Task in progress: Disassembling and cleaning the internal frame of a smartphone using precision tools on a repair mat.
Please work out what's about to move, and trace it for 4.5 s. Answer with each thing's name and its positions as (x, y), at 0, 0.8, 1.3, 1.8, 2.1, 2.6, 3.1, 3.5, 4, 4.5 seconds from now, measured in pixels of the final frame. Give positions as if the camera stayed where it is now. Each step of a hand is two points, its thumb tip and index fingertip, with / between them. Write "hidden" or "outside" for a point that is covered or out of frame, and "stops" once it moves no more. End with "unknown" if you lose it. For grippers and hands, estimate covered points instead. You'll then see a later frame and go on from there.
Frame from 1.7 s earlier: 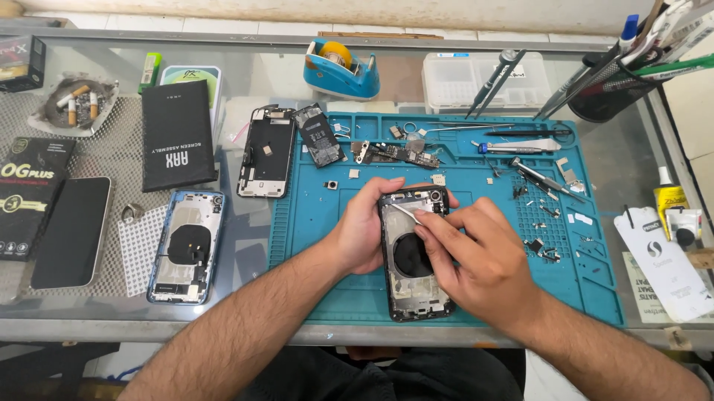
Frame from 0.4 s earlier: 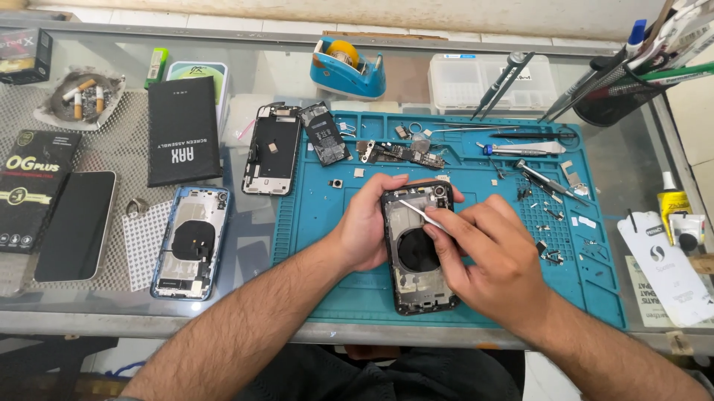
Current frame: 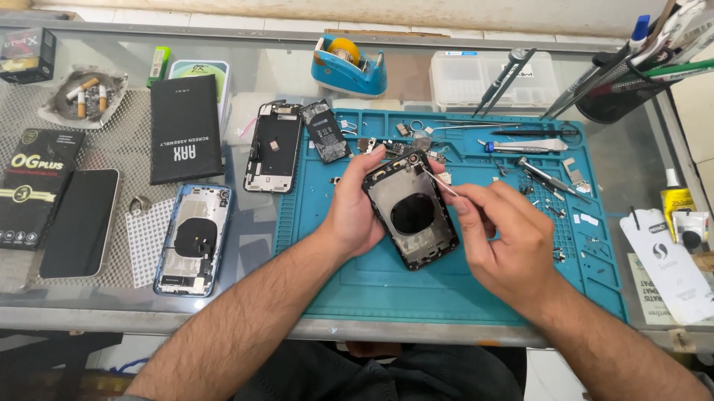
black smartphone frame: (412, 213) (410, 219) (438, 199) stops
thin metal pry tool: (457, 196) (437, 218) (420, 229) (414, 228) (413, 228) (414, 229) (414, 224) stops
left hand: (381, 153)/(440, 162) (378, 167)/(421, 170) (385, 163)/(434, 161) (389, 175)/(444, 166) (389, 174)/(445, 164) (391, 174)/(445, 165) (385, 159)/(443, 159) (386, 153)/(442, 161) (386, 150)/(442, 162) (390, 156)/(442, 167)
right hand: (459, 194)/(448, 191) (442, 218)/(437, 211) (430, 231)/(421, 222) (428, 229)/(417, 222) (426, 229)/(417, 222) (427, 228)/(418, 222) (427, 227)/(420, 220) (430, 221)/(420, 215) (429, 224)/(423, 216) (424, 225)/(416, 215)

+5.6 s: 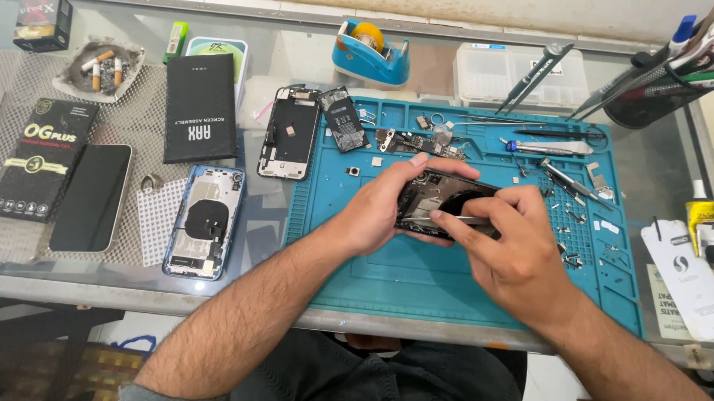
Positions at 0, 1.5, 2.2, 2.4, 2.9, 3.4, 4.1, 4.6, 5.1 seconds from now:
black smartphone frame: (461, 205) (467, 207) (468, 205) (467, 203) (450, 205) (446, 193) (430, 208) (428, 212) (425, 215)
thin metal pry tool: (460, 221) (460, 222) (460, 224) (461, 222) (479, 210) (472, 210) (464, 210) (470, 211) (479, 199)
left hand: (427, 154)/(475, 178) (425, 161)/(475, 179) (415, 181)/(480, 186) (421, 165)/(477, 175) (409, 151)/(463, 166) (388, 132)/(446, 151) (413, 136)/(458, 145) (420, 143)/(455, 152) (447, 161)/(454, 174)
right hand: (462, 226)/(438, 214) (458, 225)/(438, 214) (457, 226)/(436, 215) (459, 223)/(442, 213) (476, 189)/(481, 174) (472, 166)/(465, 142) (446, 165)/(454, 150) (455, 166)/(456, 160) (454, 165)/(459, 159)

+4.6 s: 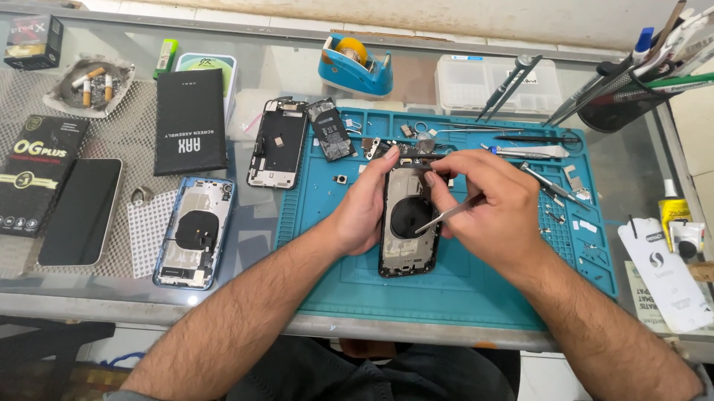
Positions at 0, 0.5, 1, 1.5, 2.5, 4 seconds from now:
thin metal pry tool: (448, 214) (458, 203) (458, 165) (455, 159) (460, 170) (446, 165)
left hand: (401, 151)/(436, 158) (426, 167)/(435, 179) (411, 162)/(419, 170) (399, 155)/(410, 161) (404, 153)/(416, 170) (404, 152)/(420, 160)
right hand: (434, 171)/(434, 166) (434, 170)/(438, 165) (446, 170)/(453, 150) (462, 159)/(455, 143) (448, 167)/(442, 161) (451, 164)/(443, 157)

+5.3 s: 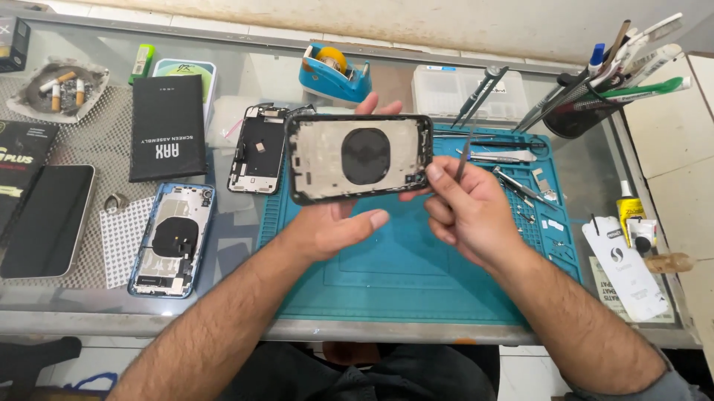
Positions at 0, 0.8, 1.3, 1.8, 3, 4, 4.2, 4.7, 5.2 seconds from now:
black smartphone frame: (361, 157) (388, 199) (385, 194) (384, 194) stops
thin metal pry tool: (463, 162) (419, 235) (426, 228) (425, 232) (426, 218) (416, 213) stops
left hand: (387, 212)/(389, 130) (392, 198)/(420, 188) (381, 178)/(422, 199) (358, 164)/(418, 190) (357, 148)/(419, 171) (365, 145)/(416, 167) (362, 145)/(413, 173) (362, 145)/(409, 180) (361, 144)/(411, 183)
right hand: (432, 171)/(416, 174) (424, 242)/(411, 224) (426, 235)/(418, 229) (419, 237)/(413, 233) (425, 220)/(406, 225) (413, 215)/(395, 220) (413, 216)/(396, 222) (427, 217)/(395, 219) (425, 221)/(397, 220)

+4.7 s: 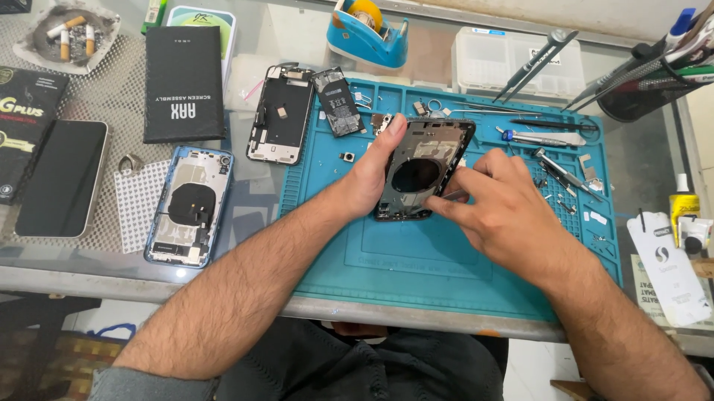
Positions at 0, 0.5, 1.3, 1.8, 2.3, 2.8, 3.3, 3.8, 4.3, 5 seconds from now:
thin metal pry tool: (452, 197) (452, 197) (452, 199) (453, 201) (455, 211) (452, 211) (452, 212) (453, 219) (454, 216) (449, 206)
left hand: (404, 116)/(453, 160) (404, 115)/(454, 164) (399, 113)/(458, 143) (398, 112)/(458, 136) (396, 114)/(456, 142) (407, 131)/(460, 165) (407, 132)/(460, 162) (405, 129)/(459, 154) (404, 127)/(458, 151) (393, 111)/(454, 132)
right hand: (462, 200)/(428, 201) (460, 205)/(430, 202) (450, 206)/(431, 204) (451, 210)/(433, 204) (458, 215)/(437, 211) (455, 216)/(434, 211) (448, 216)/(431, 210) (450, 220)/(433, 215) (451, 218)/(435, 214) (460, 213)/(450, 205)

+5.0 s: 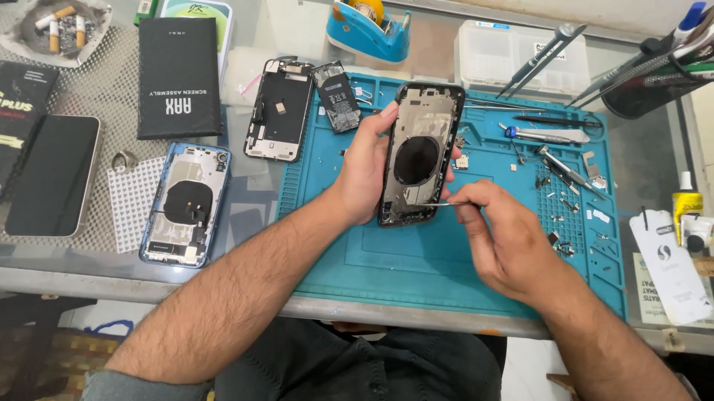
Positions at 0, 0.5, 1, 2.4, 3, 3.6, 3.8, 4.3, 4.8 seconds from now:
black smartphone frame: (418, 157) (428, 162) (441, 164) (450, 170) (449, 171) (448, 169) (440, 156) (457, 191) (457, 217)
thin metal pry tool: (451, 204) (432, 262) (427, 263) (419, 267) (422, 271) (421, 266) (433, 262) (543, 195) (550, 181)
left hand: (394, 106)/(456, 127) (408, 111)/(462, 142) (425, 133)/(465, 177) (437, 146)/(463, 185) (439, 144)/(467, 188) (435, 145)/(464, 185) (419, 144)/(460, 160) (468, 242)/(462, 146) (467, 320)/(491, 170)
right hand: (462, 211)/(451, 202) (419, 238)/(409, 222) (424, 227)/(414, 232) (420, 226)/(412, 229) (421, 227)/(420, 238) (422, 224)/(420, 234) (425, 220)/(425, 222) (508, 206)/(506, 208) (514, 199)/(498, 204)

